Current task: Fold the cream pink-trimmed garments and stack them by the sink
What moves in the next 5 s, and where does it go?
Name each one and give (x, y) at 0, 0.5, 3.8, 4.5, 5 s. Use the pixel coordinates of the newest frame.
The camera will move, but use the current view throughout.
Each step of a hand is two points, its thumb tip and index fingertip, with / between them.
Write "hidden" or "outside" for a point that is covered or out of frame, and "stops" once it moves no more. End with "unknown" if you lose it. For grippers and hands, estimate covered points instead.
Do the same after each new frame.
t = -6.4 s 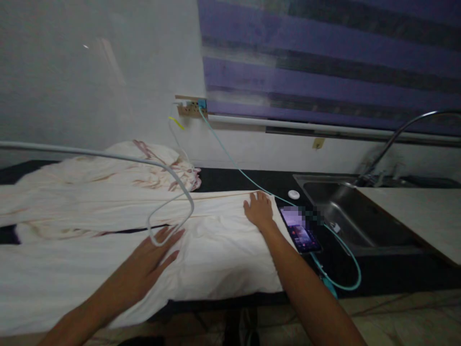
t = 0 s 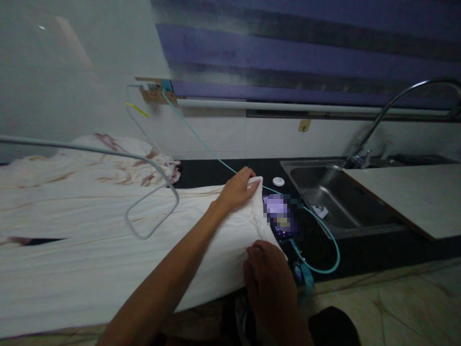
cream pink-trimmed trousers: (101, 252) (95, 263) (75, 273) (70, 279) (70, 281)
left hand: (258, 181)/(255, 181) (270, 226)/(264, 223) (166, 229)/(159, 248) (141, 234)/(152, 224) (143, 237)/(156, 224)
right hand: (252, 261)/(247, 253) (265, 267)/(258, 264) (262, 256)/(254, 247) (279, 271)/(267, 268) (237, 230)/(230, 229)

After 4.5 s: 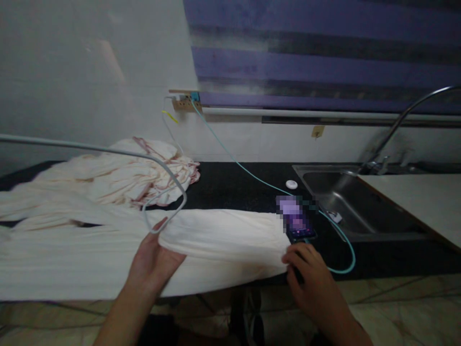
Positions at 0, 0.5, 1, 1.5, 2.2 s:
cream pink-trimmed trousers: (126, 252) (125, 253) (119, 254) (118, 255) (116, 260)
left hand: (173, 223)/(182, 215) (175, 226)/(185, 216) (138, 252)/(140, 238) (116, 233)/(136, 220) (72, 239)/(94, 220)
right hand: (295, 268)/(283, 263) (255, 225)/(248, 225) (248, 230)/(248, 222) stops

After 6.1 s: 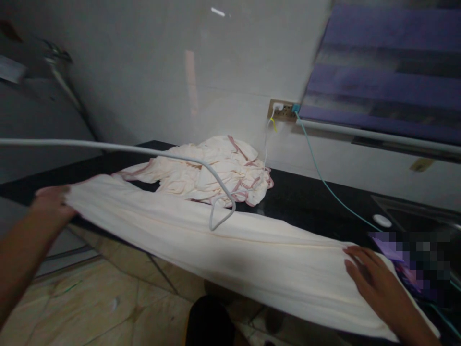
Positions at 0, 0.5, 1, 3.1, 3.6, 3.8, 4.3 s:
cream pink-trimmed trousers: (202, 245) (199, 241) (213, 241) (277, 264) (270, 264) (266, 262) (243, 253)
right hand: (348, 264)/(344, 252) (348, 265)/(344, 252) (352, 264)/(344, 250) outside/(419, 256) (350, 276)/(344, 243) (340, 277)/(333, 245) (320, 265)/(317, 241)

